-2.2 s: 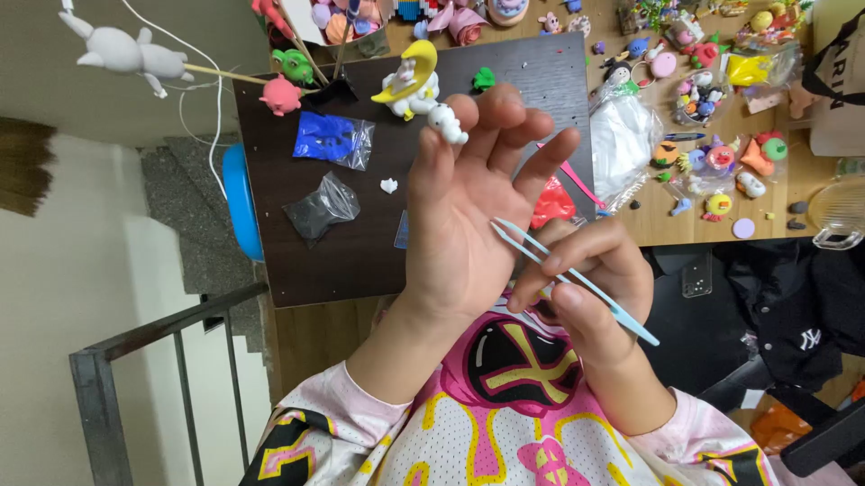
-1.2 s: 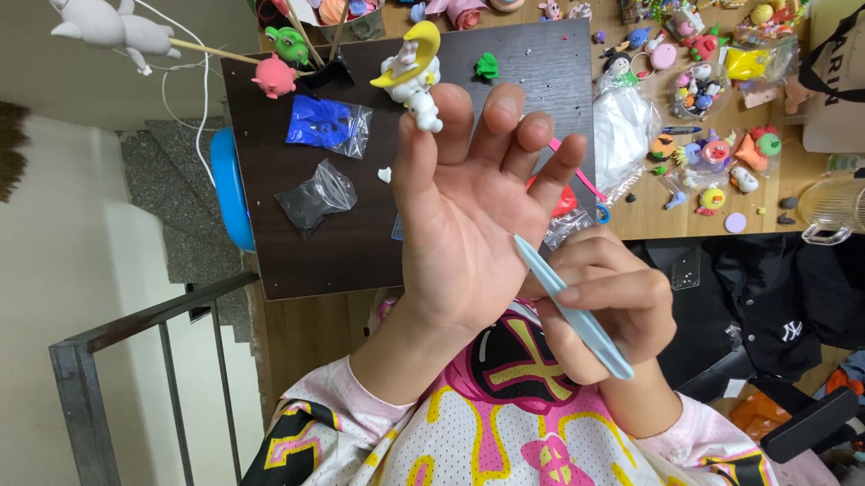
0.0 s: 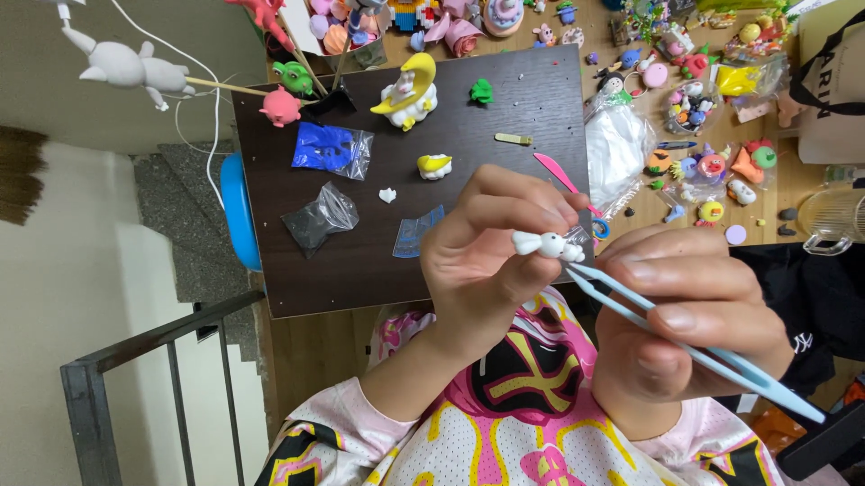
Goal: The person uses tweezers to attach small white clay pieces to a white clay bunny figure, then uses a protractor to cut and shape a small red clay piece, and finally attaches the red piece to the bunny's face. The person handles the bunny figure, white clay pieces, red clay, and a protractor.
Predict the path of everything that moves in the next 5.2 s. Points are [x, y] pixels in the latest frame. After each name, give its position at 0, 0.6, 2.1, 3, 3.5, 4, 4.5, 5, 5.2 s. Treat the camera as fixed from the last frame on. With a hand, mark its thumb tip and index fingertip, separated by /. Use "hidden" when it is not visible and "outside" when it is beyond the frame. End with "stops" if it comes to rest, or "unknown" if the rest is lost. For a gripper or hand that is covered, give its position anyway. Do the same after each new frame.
small white clay bunny: [550, 246] [557, 237] [558, 216] [563, 224] stops
light blue plastic tweezers: [689, 339] [693, 323] [693, 294] [690, 304] [715, 310] [684, 301] [684, 296] [684, 310] [682, 310]
left hand: [544, 261]/[553, 231] [561, 247]/[554, 223] [565, 225]/[554, 202] [570, 234]/[559, 214] stops
right hand: [666, 355]/[667, 321] [664, 329]/[667, 300] [674, 302]/[667, 275] [667, 311]/[663, 285] [704, 325]/[700, 296] [667, 314]/[669, 282] [667, 304]/[662, 277] [669, 325]/[675, 298] [666, 326]/[670, 295]

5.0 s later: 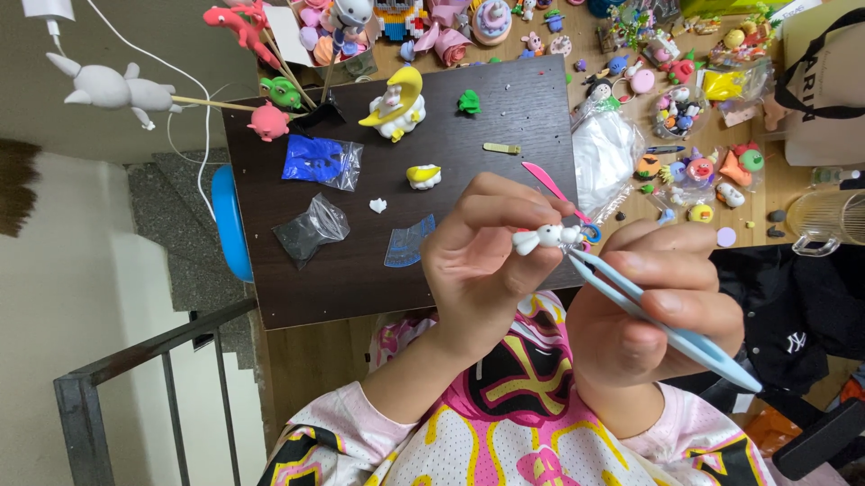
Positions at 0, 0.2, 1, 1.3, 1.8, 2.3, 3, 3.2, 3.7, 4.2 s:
small white clay bunny: [547, 238] [544, 235] [515, 233] [572, 289] [538, 248] [566, 260] [568, 246] stops
light blue plastic tweezers: [662, 319] [661, 319] [640, 246] [658, 306] [736, 312] [711, 325] [709, 306] [709, 302] stops
left hand: [548, 248]/[545, 226] [547, 246]/[540, 226] [520, 247]/[526, 226] [569, 300]/[568, 278] [541, 257]/[536, 234] [568, 267]/[564, 245] [572, 254]/[571, 232] stops
right hand: [648, 334]/[654, 307] [645, 335]/[650, 305] [570, 236]/[587, 213] [610, 268]/[628, 254] [709, 307]/[725, 288] [667, 324]/[693, 302] [665, 299]/[686, 283] [668, 302]/[683, 281] [663, 301]/[676, 283] [660, 298]/[675, 283]

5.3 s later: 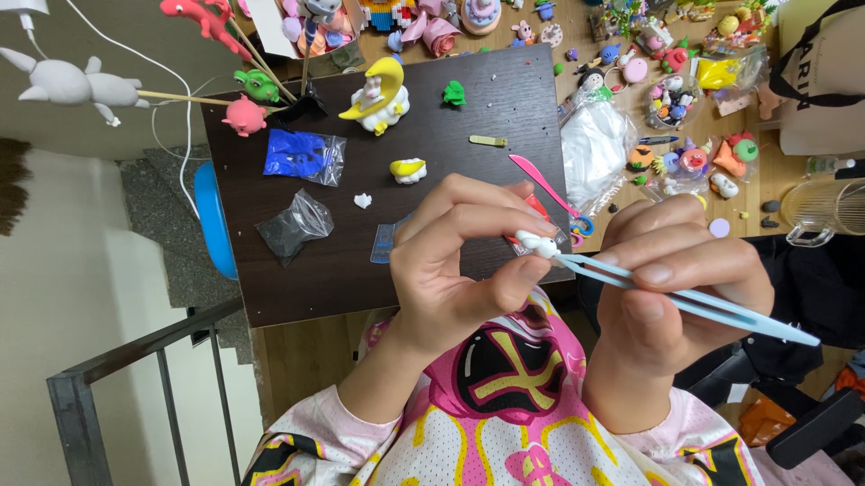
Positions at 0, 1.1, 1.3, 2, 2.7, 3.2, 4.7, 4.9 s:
small white clay bunny: [539, 244] [542, 248] [543, 246] [542, 238] [541, 240] [421, 145] [531, 262] [537, 260]
light blue plastic tweezers: [685, 297] [686, 299] [685, 295] [672, 284] [744, 267] [511, 318] [675, 224] [673, 211]
left hand: [545, 251]/[541, 232] [546, 254]/[545, 233] [545, 254]/[545, 233] [541, 240]/[538, 225] [539, 243]/[539, 228] [417, 152]/[439, 155] [527, 272]/[534, 242] [530, 274]/[541, 239]
right hand: [645, 295]/[654, 278] [646, 300]/[658, 279] [647, 295]/[658, 277] [639, 289]/[650, 267] [772, 280]/[740, 265] [491, 304]/[476, 293] [558, 264]/[650, 249] [564, 258]/[652, 237]

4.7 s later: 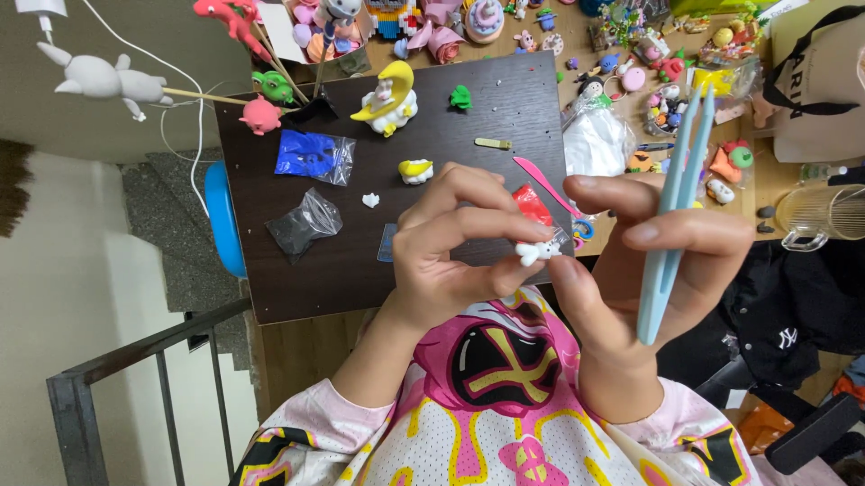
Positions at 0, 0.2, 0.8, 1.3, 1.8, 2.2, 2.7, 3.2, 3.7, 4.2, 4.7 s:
small white clay bunny: [538, 251] [544, 249] [557, 253] [546, 252] [552, 243] [528, 220] [472, 197] [355, 158] [104, 235] [44, 257] [51, 262]
light blue plastic tweezers: [674, 213] [672, 201] [626, 202] [604, 210] [601, 209] [578, 201] [540, 189] [505, 291] [369, 326] [333, 310] [326, 310]
left hand: [535, 260]/[541, 232] [538, 261]/[548, 229] [545, 268]/[559, 231] [545, 253]/[546, 236] [552, 246]/[556, 228] [537, 228]/[539, 208] [486, 210]/[489, 190] [334, 162]/[369, 152] [51, 251]/[156, 216] outside/[106, 241] outside/[104, 244]
right hand: [564, 253]/[651, 237] [570, 247]/[653, 226] [582, 260]/[611, 209] [570, 263]/[595, 223] [568, 244]/[587, 213] [572, 226]/[567, 194] [501, 214]/[525, 187] [540, 300]/[485, 252] [340, 308]/[364, 296] [304, 277]/[314, 272] [294, 275]/[304, 269]

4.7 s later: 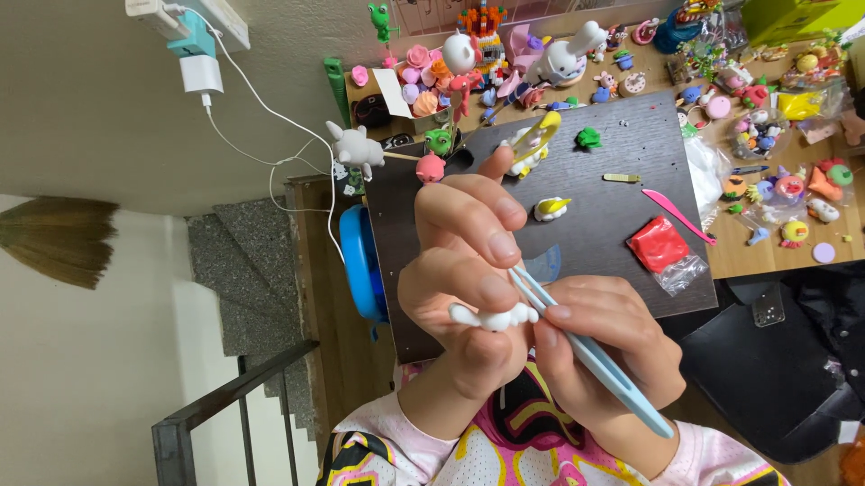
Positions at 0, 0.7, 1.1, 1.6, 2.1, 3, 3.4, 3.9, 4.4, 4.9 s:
small white clay bunny: [495, 317] [500, 321] [488, 302] [521, 282] [533, 286] [527, 280] [465, 237] [452, 218] [483, 249] [498, 266]
light blue plastic tweezers: [591, 351] [593, 351] [595, 351] [666, 389] [656, 370] [648, 363] [620, 355] [631, 333] [573, 359] [578, 368]
left hand: [482, 339]/[507, 299] [489, 339]/[513, 300] [473, 321]/[503, 288] [522, 312]/[528, 268] [535, 314]/[538, 273] [531, 307]/[533, 264] [451, 256]/[485, 237] [426, 231]/[474, 223] [458, 263]/[503, 246] [474, 277]/[520, 266]
right hand: [546, 318]/[558, 312] [549, 319]/[560, 314] [551, 317]/[565, 315] [622, 374]/[637, 367] [616, 360]/[624, 349] [605, 354]/[616, 342] [577, 345]/[581, 335] [596, 327]/[592, 317] [541, 390]/[536, 337] [551, 420]/[543, 350]

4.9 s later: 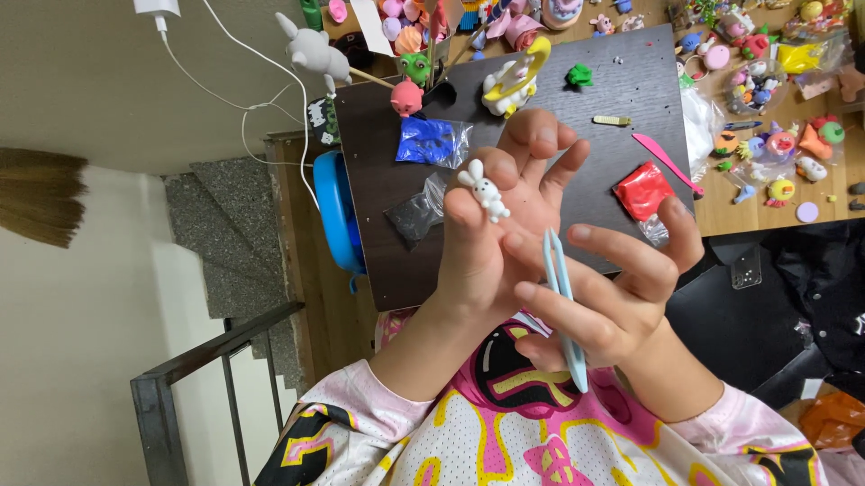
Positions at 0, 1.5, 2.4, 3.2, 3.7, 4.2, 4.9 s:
small white clay bunny: [484, 192] [476, 184] [485, 261] [505, 253] stops
light blue plastic tweezers: [565, 309] [550, 285] [582, 254] [609, 216] [725, 209] [741, 261] [560, 341]
translucent blue protractor piece: [540, 198] [540, 198] [540, 198] [553, 208] [655, 210] [631, 235] [468, 267]
left hand: [457, 202]/[508, 193] [451, 201]/[502, 183] [498, 273]/[489, 252] [497, 248]/[493, 223] [561, 231]/[568, 216] [401, 162]/[524, 120] [360, 188]/[471, 141]
right hand: [535, 361]/[529, 291] [528, 319]/[509, 268] [530, 257]/[559, 230] [549, 225]/[595, 192] [645, 209]/[698, 135] [663, 238]/[727, 246] [524, 326]/[529, 329]

